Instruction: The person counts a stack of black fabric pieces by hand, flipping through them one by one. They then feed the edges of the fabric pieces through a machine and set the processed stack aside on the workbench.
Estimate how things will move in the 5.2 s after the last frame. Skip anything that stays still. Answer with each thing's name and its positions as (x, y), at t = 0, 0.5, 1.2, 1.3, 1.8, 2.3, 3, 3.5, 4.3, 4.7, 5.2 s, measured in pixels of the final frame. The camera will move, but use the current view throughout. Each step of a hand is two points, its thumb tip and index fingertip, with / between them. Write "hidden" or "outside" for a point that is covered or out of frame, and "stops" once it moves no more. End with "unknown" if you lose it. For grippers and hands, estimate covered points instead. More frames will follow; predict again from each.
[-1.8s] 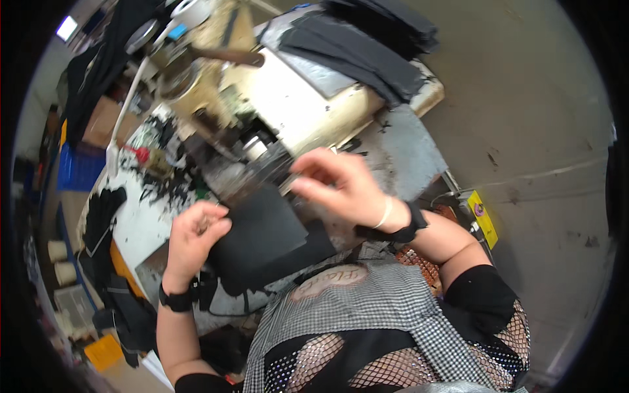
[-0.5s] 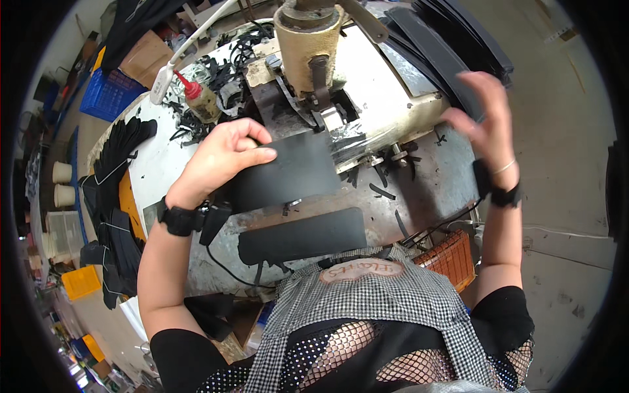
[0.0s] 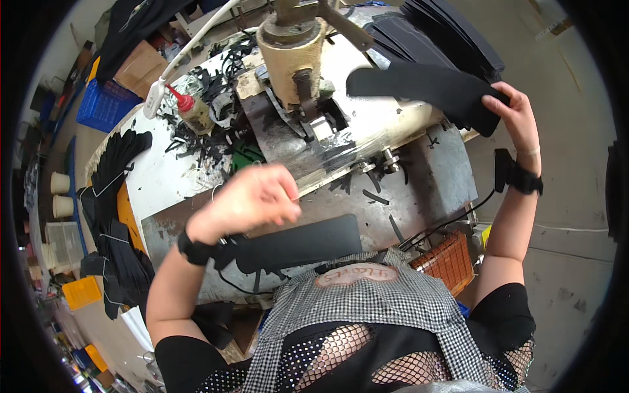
black fabric piece: (432, 88) (436, 69) (436, 69) (436, 69) (436, 69) hidden hidden hidden hidden hidden hidden
black fabric piece: (298, 245) (316, 249) (297, 210) (285, 200) (307, 163) (434, 68) (434, 68) hidden hidden hidden hidden
black fabric piece: hidden hidden hidden hidden (298, 200) (269, 199) (272, 182) (434, 71) hidden hidden hidden
black fabric piece: hidden hidden hidden hidden hidden (290, 231) (285, 209) (261, 194) (436, 74) (419, 64) hidden
stack of black fabric pieces: (418, 49) (418, 49) (418, 49) (418, 49) (418, 49) (418, 49) (418, 49) (418, 49) (418, 49) (418, 49) (431, 86)
left hand: (297, 211)/(291, 194) (312, 250)/(315, 233) (283, 189)/(277, 189) (272, 176)/(265, 178) (279, 160)/(273, 161) (261, 174)/(262, 176) (262, 155)/(254, 161) (263, 173)/(254, 176) (302, 194)/(294, 185) (440, 134)/(430, 130) (425, 89)/(430, 97)
right hand: (483, 100)/(481, 94) (477, 94)/(487, 81) (438, 140)/(440, 132) (431, 141)/(433, 133) (399, 147)/(389, 131) (477, 86)/(483, 75) (365, 181)/(352, 152) (476, 82)/(479, 76) (486, 96)/(487, 88) (435, 68)/(443, 60) (430, 90)/(435, 87)

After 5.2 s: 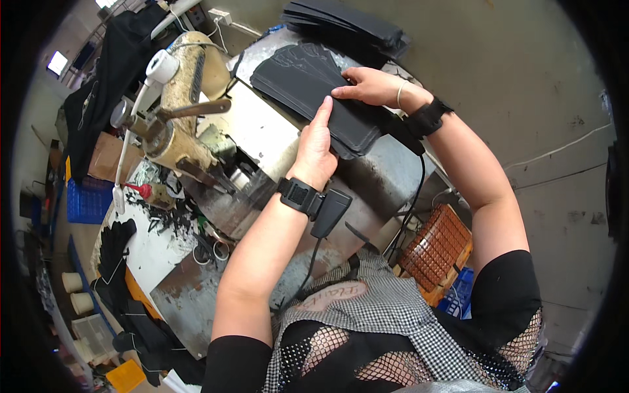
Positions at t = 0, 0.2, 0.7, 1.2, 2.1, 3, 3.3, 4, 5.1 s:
stack of black fabric pieces: (314, 98) (328, 122) (335, 173) (330, 210) (346, 123) (351, 14) (347, 21) (373, 25) (216, 379)
stack of black fabric pieces: (346, 28) (346, 28) (346, 28) (346, 28) (346, 28) (346, 28) (357, 60) (377, 45) (228, 356)
left hand: (325, 98)/(339, 100) (331, 122)/(337, 120) (341, 177)/(331, 153) (338, 222)/(332, 196) (322, 125)/(321, 107) outside/(327, 17) (323, 5)/(331, 17) (336, 9)/(345, 18) (216, 377)/(210, 344)
right hand: (332, 95)/(344, 87) (336, 114)/(343, 109) (344, 168)/(344, 137) (330, 223)/(333, 172) (374, 164)/(369, 133) (340, 2)/(334, 25) (329, 12)/(337, 38) (366, 17)/(337, 27) (198, 302)/(202, 277)

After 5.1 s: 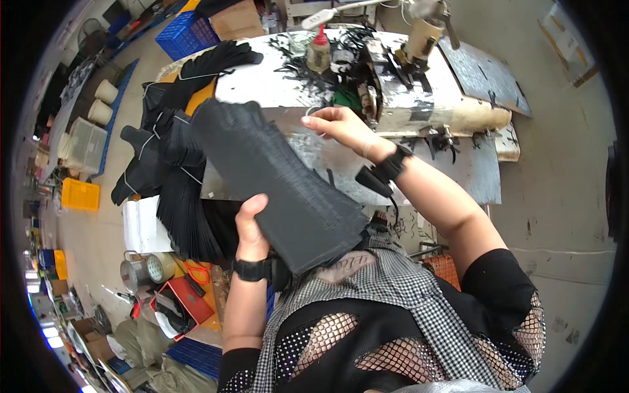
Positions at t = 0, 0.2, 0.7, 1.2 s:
stack of black fabric pieces: (275, 192) (240, 207) (290, 190) (460, 236)
stack of black fabric pieces: (300, 187) (268, 198) (324, 188) (482, 262)
left hand: (263, 197)/(279, 170) (231, 227)/(249, 195) (274, 213)/(302, 188) (457, 251)/(461, 244)
right hand: (305, 131)/(311, 126) (309, 126)/(317, 123) (326, 167)/(312, 155) (500, 246)/(504, 224)

